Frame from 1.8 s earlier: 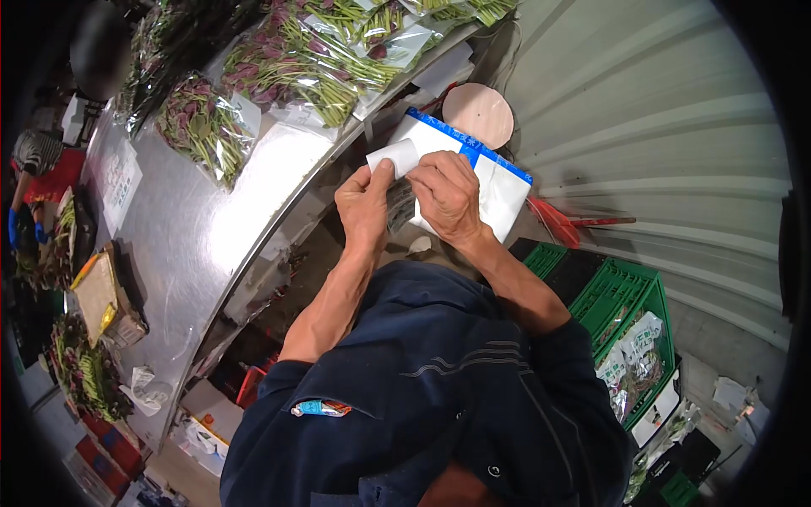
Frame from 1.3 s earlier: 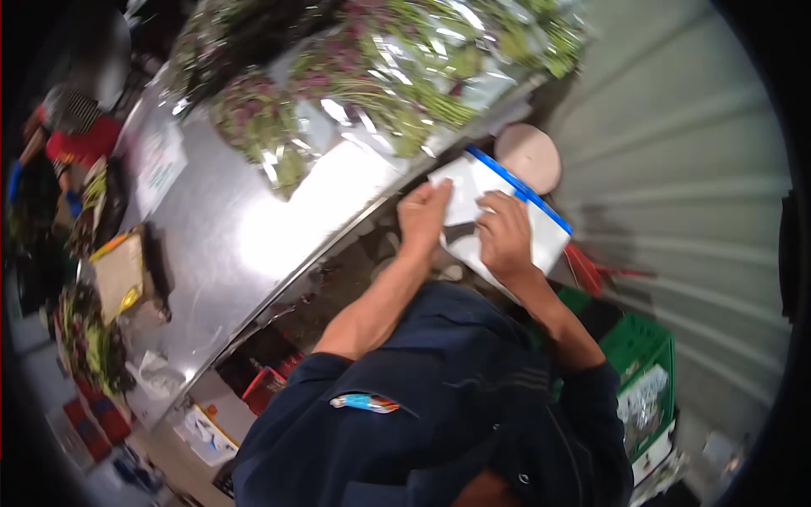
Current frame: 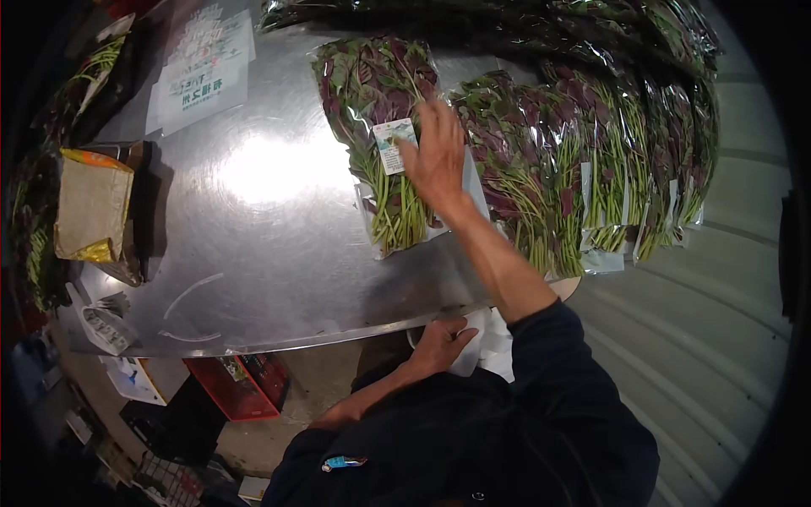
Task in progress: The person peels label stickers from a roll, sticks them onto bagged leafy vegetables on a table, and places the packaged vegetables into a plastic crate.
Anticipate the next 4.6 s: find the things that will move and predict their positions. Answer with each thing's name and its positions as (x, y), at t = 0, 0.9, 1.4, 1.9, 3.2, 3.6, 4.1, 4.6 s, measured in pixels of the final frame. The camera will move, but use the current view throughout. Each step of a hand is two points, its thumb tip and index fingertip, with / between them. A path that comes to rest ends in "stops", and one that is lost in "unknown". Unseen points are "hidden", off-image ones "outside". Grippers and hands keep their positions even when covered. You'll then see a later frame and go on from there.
white label backing strip: (470, 345) (467, 368) (500, 402) (520, 422) (545, 434) (609, 413) (597, 383) (577, 364)
printed label sticker: hidden hidden hidden hidden hidden (582, 433) (579, 400) (569, 387)
bag of leafy vegetables: (384, 139) (404, 145) (602, 364) (571, 491) (547, 485) (557, 484) (557, 484) hidden
left hand: (473, 330)/(454, 338) (477, 347)/(472, 347) (484, 364)/(485, 359) (529, 421)/(526, 419) (553, 432)/(549, 428) (625, 407)/(620, 405) (594, 375)/(590, 378) (573, 357)/(570, 357)
right hand: (394, 150)/(410, 119) (407, 188)/(410, 143) (598, 412)/(613, 383) outside/(562, 501) (556, 475)/(560, 482) (586, 428)/(595, 416) (593, 396)/(603, 397) (582, 380)/(586, 382)

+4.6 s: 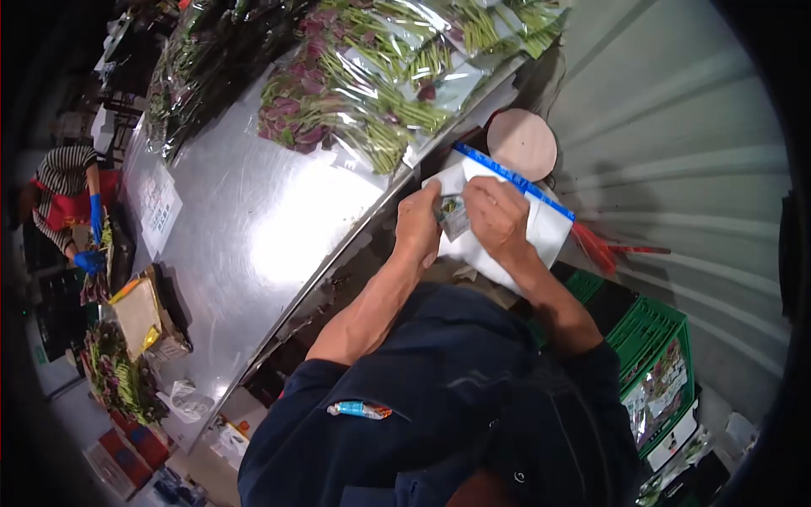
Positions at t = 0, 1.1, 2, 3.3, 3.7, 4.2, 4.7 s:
white label backing strip: (444, 186) (357, 188) (367, 198) (368, 193) (364, 187) (375, 196) (457, 242)
printed label sticker: (452, 215) (519, 99) outside outside outside hidden hidden
bag of leafy vegetables: hidden outside outside outside outside (593, 9) (678, 414)
left hand: (434, 183)/(446, 187) (311, 210)/(320, 209) (311, 198)/(321, 193) (317, 195)/(321, 189) (313, 191)/(319, 189) (323, 197)/(330, 201) (440, 231)/(440, 239)
right hand: (473, 198)/(472, 195) (545, 98)/(545, 91) outside outside outside (653, 64)/(648, 57) (674, 455)/(681, 443)

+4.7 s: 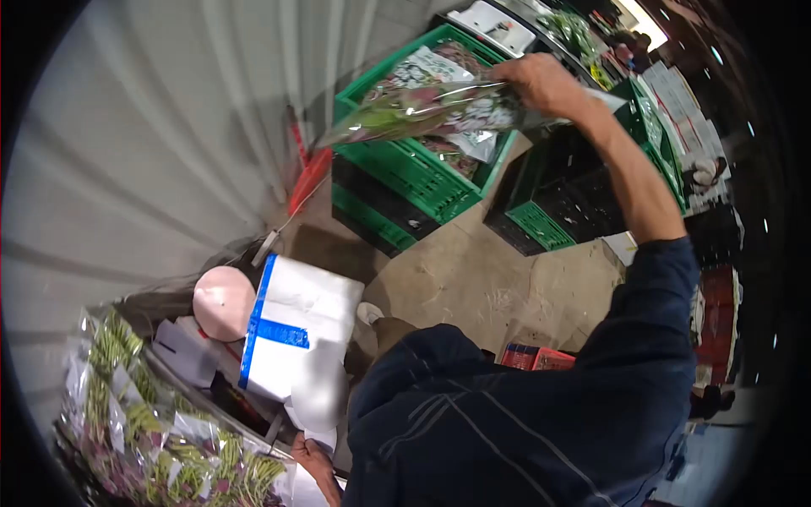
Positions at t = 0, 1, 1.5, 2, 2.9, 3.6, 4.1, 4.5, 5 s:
white label backing strip: (314, 425) (338, 370) (334, 364) (331, 360) outside (523, 496) (561, 477) (591, 465) (599, 466)
bag of leafy vegetables: (450, 109) (480, 103) (477, 114) (455, 114) hidden hidden hidden hidden hidden
left hand: (309, 443)/(315, 443) (326, 378)/(334, 379) (323, 369)/(328, 369) (324, 386)/(329, 390) outside (523, 504)/(518, 503) (571, 474)/(570, 480) (589, 470)/(584, 470) (593, 464)/(588, 469)
right hand: (516, 85)/(496, 78) (454, 133)/(459, 119) (453, 162)/(454, 161) (443, 152)/(432, 136) (407, 468)/(403, 464) (508, 494)/(509, 490) (549, 479)/(548, 483) (596, 474)/(594, 476) (599, 470)/(604, 472)

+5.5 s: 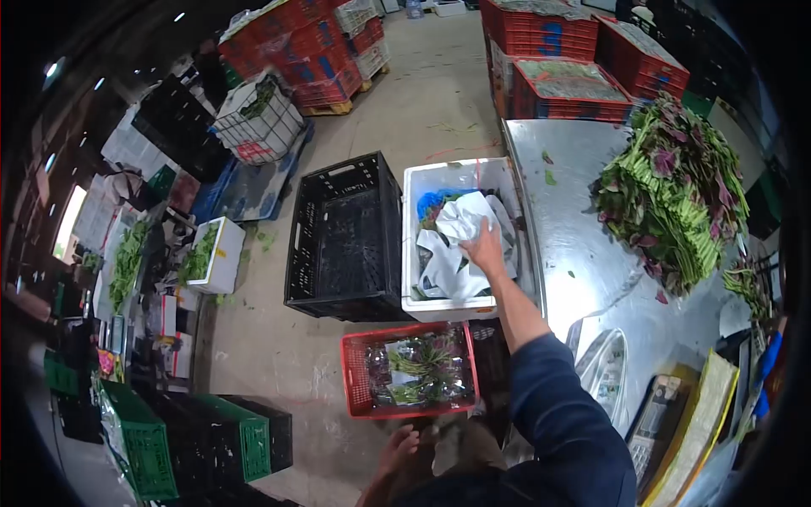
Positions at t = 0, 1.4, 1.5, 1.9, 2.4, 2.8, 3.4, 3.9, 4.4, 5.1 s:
white label backing strip: (466, 222) (469, 250) stops
left hand: (410, 437)/(411, 427) (423, 501)/(433, 491) outside outside outside unknown
right hand: (470, 243)/(481, 224) outside outside outside outside outside outside outside outside outside

